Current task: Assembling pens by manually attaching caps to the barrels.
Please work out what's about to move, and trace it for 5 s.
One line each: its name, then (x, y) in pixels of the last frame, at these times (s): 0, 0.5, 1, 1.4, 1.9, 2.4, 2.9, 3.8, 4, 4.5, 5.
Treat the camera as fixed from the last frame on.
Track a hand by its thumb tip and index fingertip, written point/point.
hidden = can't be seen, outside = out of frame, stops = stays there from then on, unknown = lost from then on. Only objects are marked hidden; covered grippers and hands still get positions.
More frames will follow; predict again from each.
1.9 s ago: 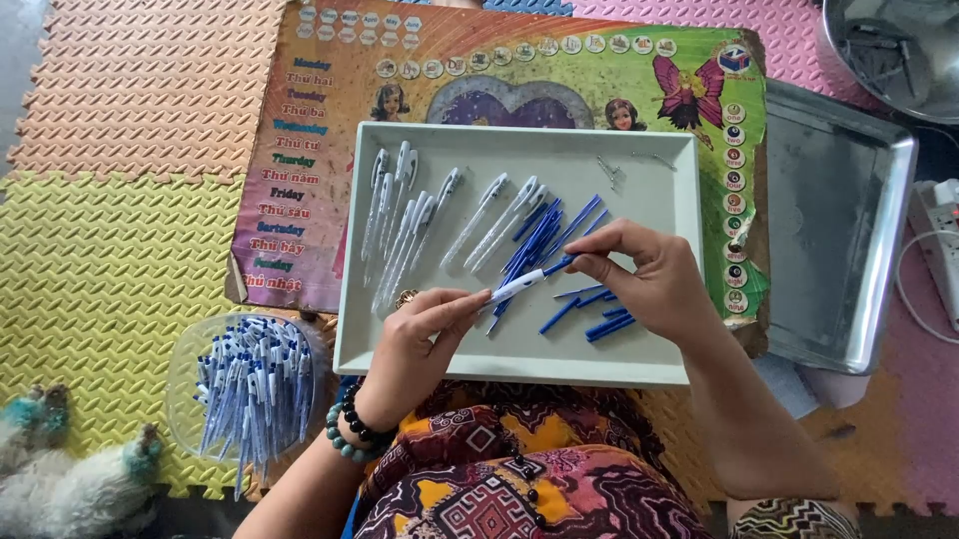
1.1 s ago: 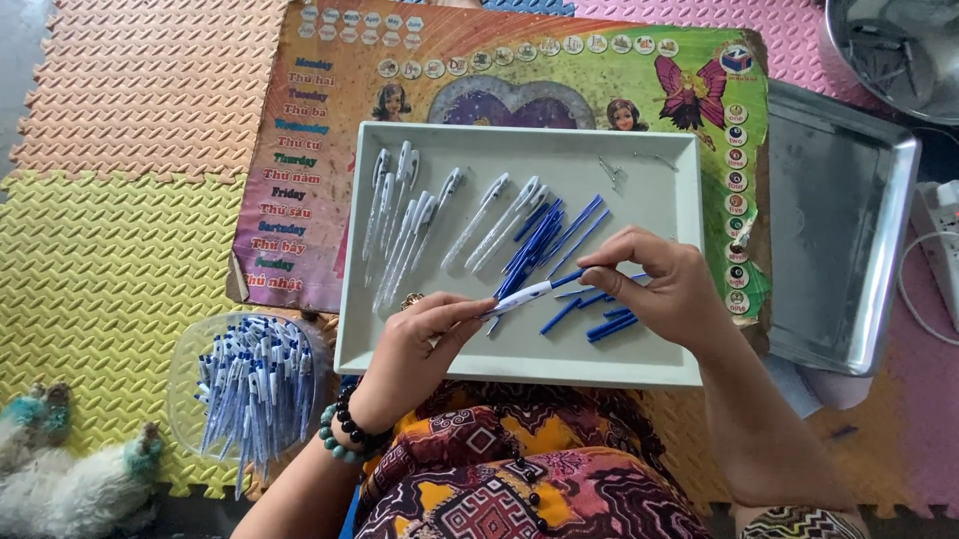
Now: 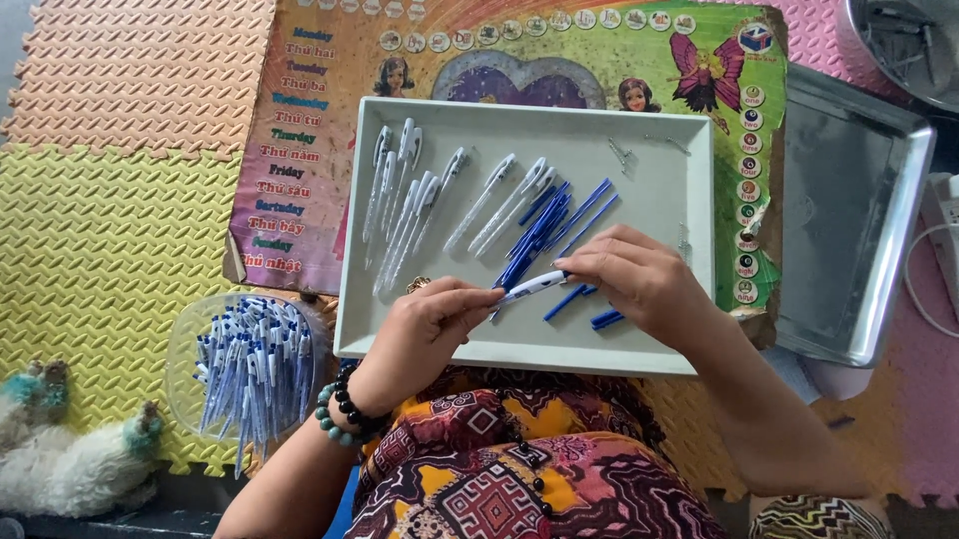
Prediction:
clear pen barrel with white clip: (523, 290) (528, 294) (532, 295) (532, 296) (418, 317) hidden hidden hidden hidden hidden hidden
clear pen barrel with white clip: (481, 201) (481, 201) (481, 201) (481, 201) (481, 201) (481, 201) (492, 191) (527, 278) (510, 276) (504, 266) (501, 264)
thin blue ink refill: (587, 228) (587, 228) (587, 228) (587, 228) (587, 228) (587, 228) (587, 228) (587, 228) (587, 228) (583, 230) (574, 243)
left hand: (485, 307)/(499, 296) (489, 314)/(500, 301) (493, 315)/(506, 304) (494, 316)/(505, 307) (394, 353)/(414, 329) (273, 403)/(256, 400) (470, 234)/(471, 207) (476, 301)/(493, 284) (479, 304)/(487, 283) (464, 296)/(474, 279) (459, 296)/(471, 279)
right hand: (570, 274)/(561, 266) (561, 277)/(565, 282) (577, 266)/(584, 296) (576, 261)/(589, 303) (652, 207)/(657, 201) (676, 151)/(687, 146) (628, 220)/(633, 214) (573, 268)/(562, 264) (621, 210)/(618, 209) (623, 232)/(623, 230) (618, 242)/(619, 235)

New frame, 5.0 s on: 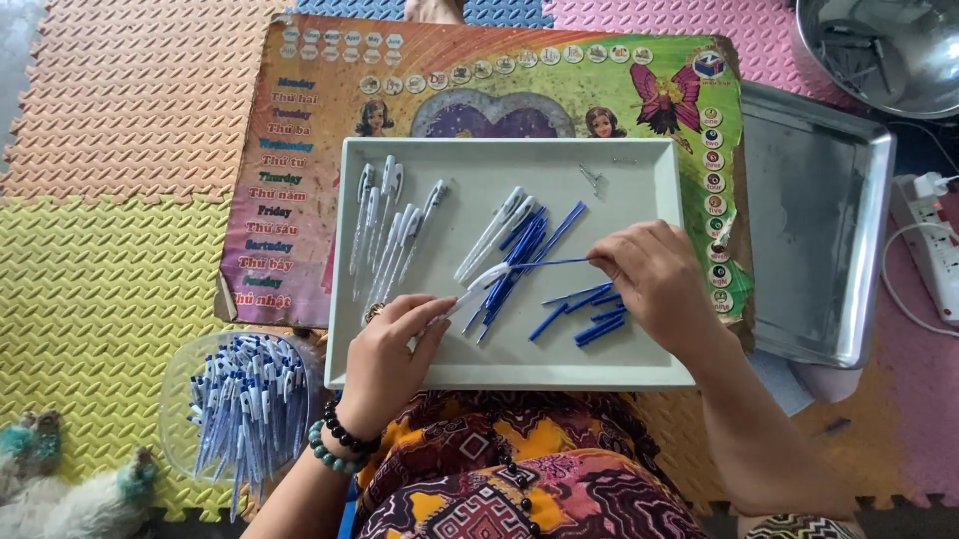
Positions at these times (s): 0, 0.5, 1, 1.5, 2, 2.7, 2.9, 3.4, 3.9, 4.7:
clear pen barrel with white clip: (477, 286) (502, 288) (477, 273) (487, 273) (474, 269) (491, 289) (494, 295) (496, 296) (499, 295) (411, 290)
short blue pen plunger: (589, 299) (589, 299) (578, 303) (580, 266) (584, 251) (551, 258) (560, 254) (548, 261) (551, 270) hidden
left hand: (443, 319)/(453, 302) (464, 324)/(476, 304) (455, 322)/(457, 299) (470, 323)/(472, 299) (469, 323)/(478, 293) (460, 323)/(467, 298) (462, 329)/(467, 305) (462, 329)/(469, 306) (454, 325)/(469, 305) (387, 343)/(402, 307)
right hand: (591, 258)/(591, 252) (582, 236)/(569, 237) (580, 306)/(580, 301) (568, 262)/(561, 239) (577, 249)/(565, 228) (557, 277)/(545, 245) (553, 273)/(564, 226) (562, 258)/(560, 238) (565, 266)/(554, 257) (597, 256)/(597, 225)

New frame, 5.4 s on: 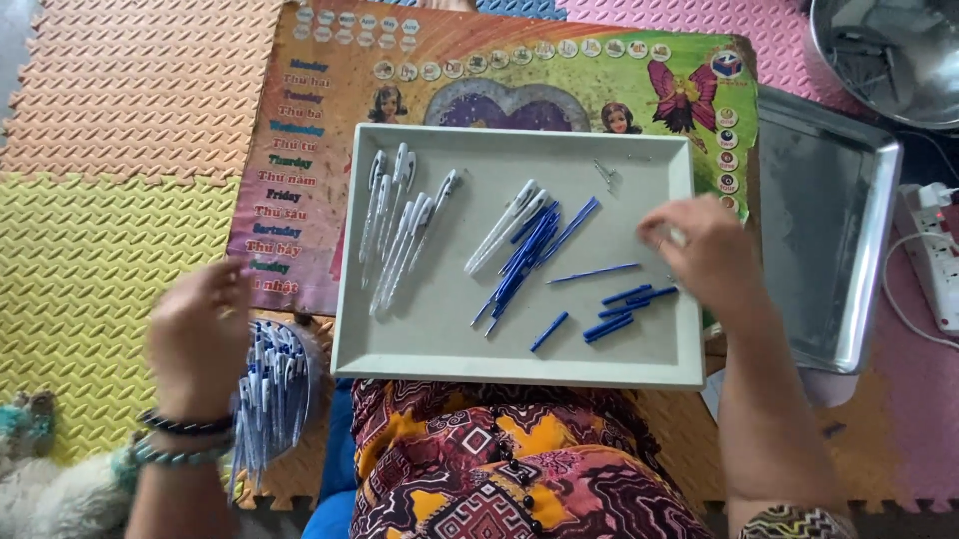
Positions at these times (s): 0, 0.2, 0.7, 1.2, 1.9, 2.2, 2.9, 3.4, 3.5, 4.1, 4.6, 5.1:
clear pen barrel with white clip: (433, 213) (433, 213) (439, 235) (467, 257) (479, 266) (482, 275) (483, 278) (482, 277) (484, 278) (499, 286) (471, 268) (496, 294)
thin blue ink refill: (593, 273) (593, 273) (593, 273) (593, 273) (593, 273) (600, 264) (584, 253) (575, 260) (575, 261) (575, 255) hidden hidden
short blue pen plunger: (548, 332) (548, 332) (548, 332) (548, 332) (548, 332) (548, 332) (548, 332) (548, 332) (548, 332) (548, 332) (543, 334) (565, 272)
left hand: (252, 275)/(246, 264) (417, 254)/(422, 242) (422, 270)/(417, 254) (441, 288)/(440, 275) (462, 298)/(461, 279) (466, 305)/(463, 284) (457, 300)/(459, 287) (450, 298)/(456, 287) (451, 298)/(458, 288) (467, 304)/(472, 294) (463, 309)/(461, 282) (472, 319)/(474, 300)
right hand: (644, 239)/(643, 230) (597, 173)/(601, 167) (483, 189)/(493, 180) (517, 228)/(519, 219) (585, 236)/(583, 231) (607, 263)/(608, 258) (609, 256)/(608, 252) (603, 259)/(602, 251) (603, 259)/(601, 248) (596, 245)/(585, 239) (547, 324)/(547, 320) (572, 281)/(571, 267)

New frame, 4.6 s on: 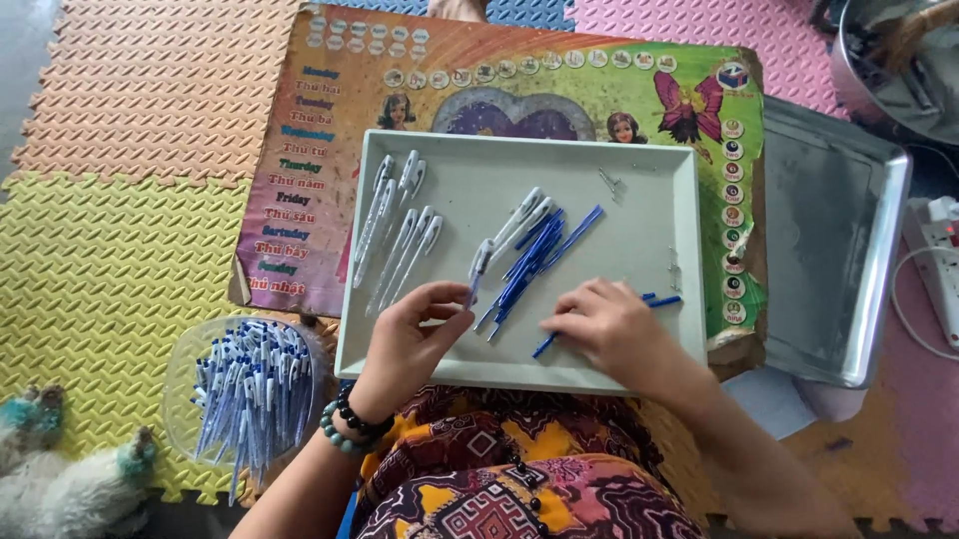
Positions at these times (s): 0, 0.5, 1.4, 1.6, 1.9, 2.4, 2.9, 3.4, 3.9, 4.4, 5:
clear pen barrel with white clip: (477, 274) (497, 301) (505, 307) (511, 307) (518, 307) (519, 302) (274, 371) hidden hidden hidden hidden
short blue pen plunger: (547, 341) (570, 280) (567, 276) (570, 274) (572, 276) (562, 275) hidden hidden hidden hidden hidden
clear pen barrel with white clip: (418, 255) (418, 255) (418, 255) (418, 255) (418, 255) (418, 255) (418, 255) (418, 255) (423, 253) (542, 317) (504, 303)
left hand: (468, 314)/(467, 288) (477, 325)/(479, 306) (481, 331)/(484, 313) (484, 335)/(489, 315) (487, 334)/(494, 318) (489, 332)/(496, 315) (280, 410)/(278, 401) (242, 287)/(229, 286) (408, 283)/(407, 266) (506, 338)/(520, 314) (478, 324)/(485, 303)
right hand: (551, 331)/(552, 328) (577, 289)/(576, 275) (580, 277)/(579, 255) (582, 273)/(585, 253) (582, 273)/(581, 258) (568, 279)/(557, 269) (661, 230)/(663, 216) (620, 188)/(616, 165) (617, 218)/(622, 210) (557, 292)/(564, 273) (584, 249)/(580, 244)

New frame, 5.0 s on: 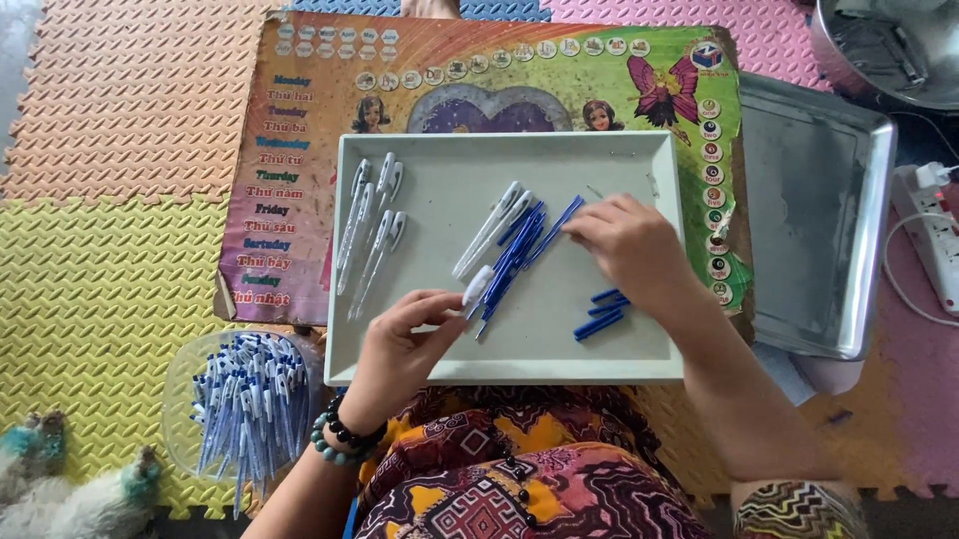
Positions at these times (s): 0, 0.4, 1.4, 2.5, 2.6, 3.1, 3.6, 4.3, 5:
clear pen barrel with white clip: (470, 298) (463, 296) (486, 313) (481, 298) (485, 299) (483, 301) (491, 307) (485, 309) (494, 308)
thin blue ink refill: (554, 229) (542, 251) hidden hidden hidden hidden hidden hidden hidden
left hand: (463, 320)/(469, 298) (456, 319)/(460, 298) (475, 333)/(486, 313) (470, 324)/(475, 304) (472, 325)/(479, 304) (472, 326)/(479, 306) (468, 327)/(483, 305) (478, 332)/(487, 308) (481, 340)/(493, 314)
right hand: (566, 237)/(562, 233) (568, 240)/(571, 236) (550, 297)/(530, 284) (565, 262)/(559, 248) (574, 249)/(562, 244) (542, 282)/(533, 259) (531, 292)/(522, 248) (546, 262)/(537, 242) (553, 270)/(536, 257)

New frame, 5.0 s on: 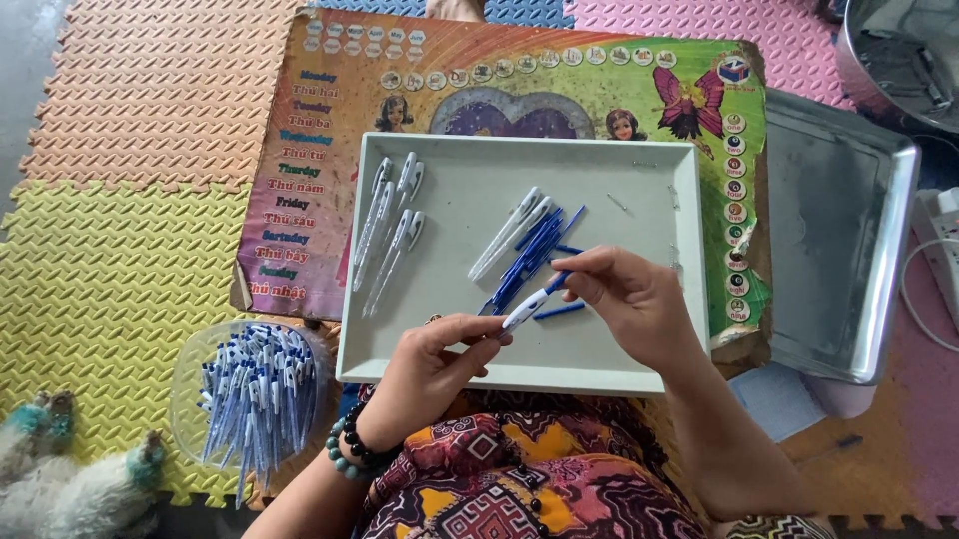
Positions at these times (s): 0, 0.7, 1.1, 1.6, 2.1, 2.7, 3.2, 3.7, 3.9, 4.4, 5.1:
clear pen barrel with white clip: (518, 314) (520, 320) (275, 381) hidden hidden hidden hidden hidden hidden hidden hidden
clear pen barrel with white clip: (505, 231) (505, 231) (505, 231) (505, 231) (512, 224) (534, 293) (519, 290) (496, 290) (492, 287) (483, 281) (507, 288)
thin blue ink refill: (565, 231) (565, 231) (565, 231) (565, 231) (565, 231) (565, 231) (565, 231) (565, 231) (567, 246) (609, 237) (605, 251)
small metal spring: (619, 204) (619, 204) (619, 204) (618, 203) (633, 224) (573, 267) hidden hidden hidden hidden hidden
left hand: (498, 346)/(511, 321) (500, 352)/(509, 326) (283, 416)/(284, 395) (245, 322)/(227, 336) (500, 251)/(497, 227) (505, 311)/(516, 297) (494, 311)/(508, 292) (478, 315)/(493, 294) (474, 316)/(488, 288) (470, 312)/(481, 277) (477, 316)/(497, 286)
right hand: (574, 279)/(557, 265) (554, 295)/(541, 281) (646, 256)/(650, 245) (626, 209)/(628, 188) (633, 228)/(625, 215) (575, 269)/(589, 255) (577, 268)/(575, 256) (594, 234)/(574, 223) (580, 226)/(590, 223) (645, 237)/(651, 232) (662, 234)/(669, 231)

